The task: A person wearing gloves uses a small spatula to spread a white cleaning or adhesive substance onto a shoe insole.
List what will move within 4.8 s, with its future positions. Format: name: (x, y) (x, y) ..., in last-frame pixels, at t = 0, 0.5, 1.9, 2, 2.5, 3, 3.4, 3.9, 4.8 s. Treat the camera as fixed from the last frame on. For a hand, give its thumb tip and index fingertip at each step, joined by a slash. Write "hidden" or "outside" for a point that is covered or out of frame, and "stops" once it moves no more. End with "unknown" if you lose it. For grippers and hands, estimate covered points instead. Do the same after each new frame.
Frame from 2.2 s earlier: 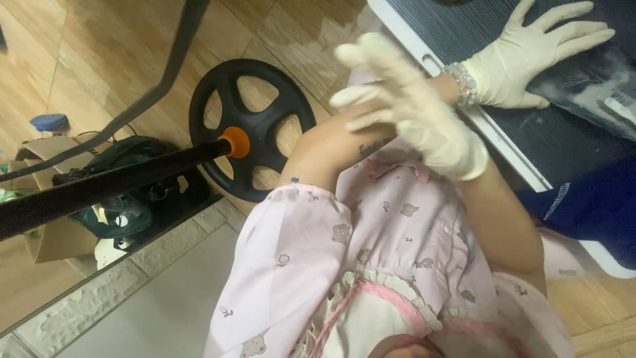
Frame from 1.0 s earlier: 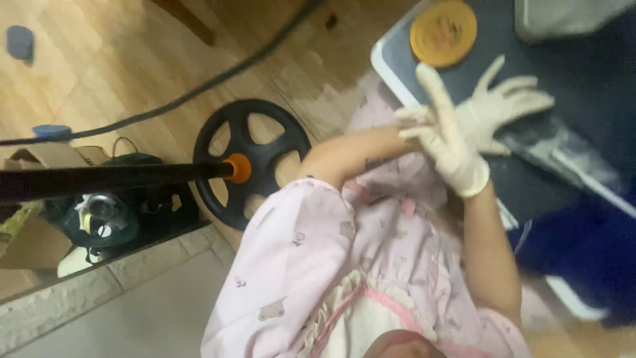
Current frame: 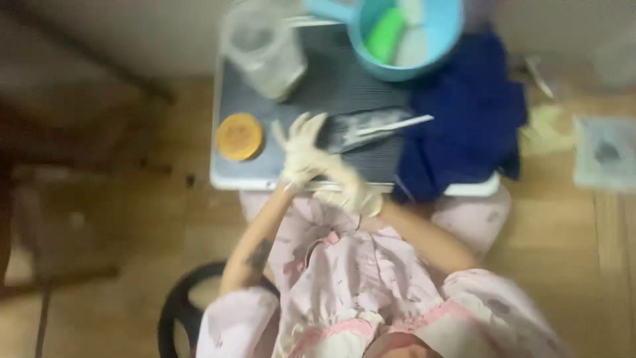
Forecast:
white toothbrush-like spatula: (396, 125) (396, 125) (312, 150) (319, 139) (323, 135) (318, 140) (320, 128) (307, 140) (310, 140)
left hand: (342, 163)/(328, 115) (313, 180)/(285, 139) (308, 183)/(281, 141) stops
right hand: (306, 191)/(298, 156) (390, 118)/(393, 83) (330, 122)/(329, 125) (338, 114)/(339, 116) (343, 109)/(350, 110) (335, 113)/(342, 112) (337, 108)/(346, 109) (329, 117)/(337, 118) (331, 117)/(337, 115)

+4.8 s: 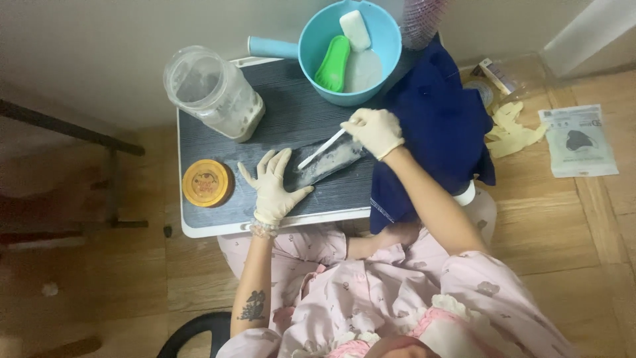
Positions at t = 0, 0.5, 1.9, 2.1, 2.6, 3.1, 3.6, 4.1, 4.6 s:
white toothbrush-like spatula: (324, 147) (309, 161) (376, 65) (379, 59) (372, 64) (372, 70) (384, 53) (318, 150) (316, 147)
right hand: (345, 127)/(352, 126) (323, 148)/(319, 142) (390, 42)/(392, 45) (390, 34)/(395, 40) (386, 45)/(394, 47) (384, 51)/(391, 54) (411, 40)/(415, 47) (323, 128)/(330, 130) (326, 128)/(325, 125)

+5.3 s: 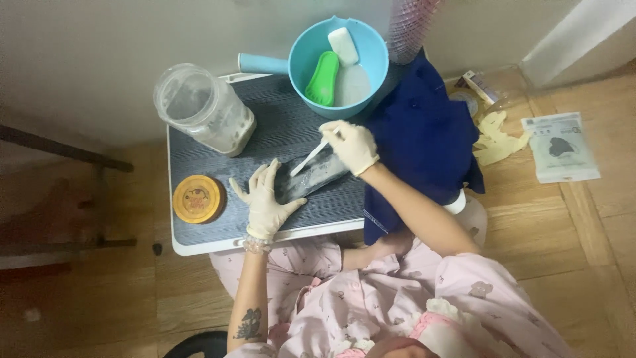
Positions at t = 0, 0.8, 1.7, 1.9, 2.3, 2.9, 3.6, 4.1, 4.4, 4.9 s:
white toothbrush-like spatula: (314, 153) (308, 157) (302, 162) (311, 151) (309, 154) (308, 166) (299, 172) (308, 162) (304, 175) (314, 165)
right hand: (323, 134)/(322, 133) (317, 139)/(317, 136) (310, 144)/(310, 142) (320, 136)/(321, 132) (319, 136)/(318, 133) (317, 143)/(316, 138) (310, 151)/(309, 148) (318, 142)/(319, 141) (314, 150)/(315, 152) (324, 145)/(324, 146)

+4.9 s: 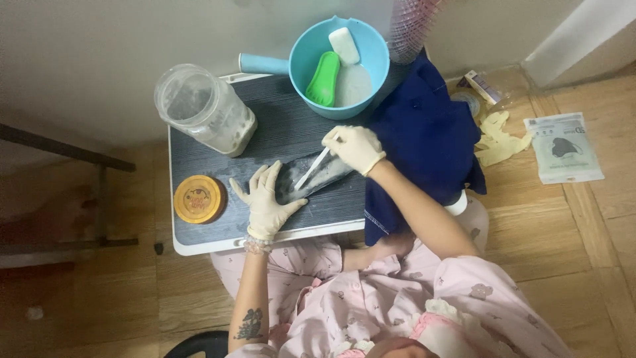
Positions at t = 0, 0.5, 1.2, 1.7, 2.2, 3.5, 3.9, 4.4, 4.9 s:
white toothbrush-like spatula: (315, 165) (311, 176) (317, 172) (312, 172) (303, 178) (313, 156) (310, 159) (307, 165) (315, 159)
right hand: (325, 145)/(325, 146) (325, 154)/(323, 154) (330, 147)/(331, 149) (324, 149)/(325, 151) (317, 154)/(318, 156) (326, 139)/(328, 141) (325, 143)/(325, 145) (325, 146)/(325, 149) (330, 141)/(331, 144)

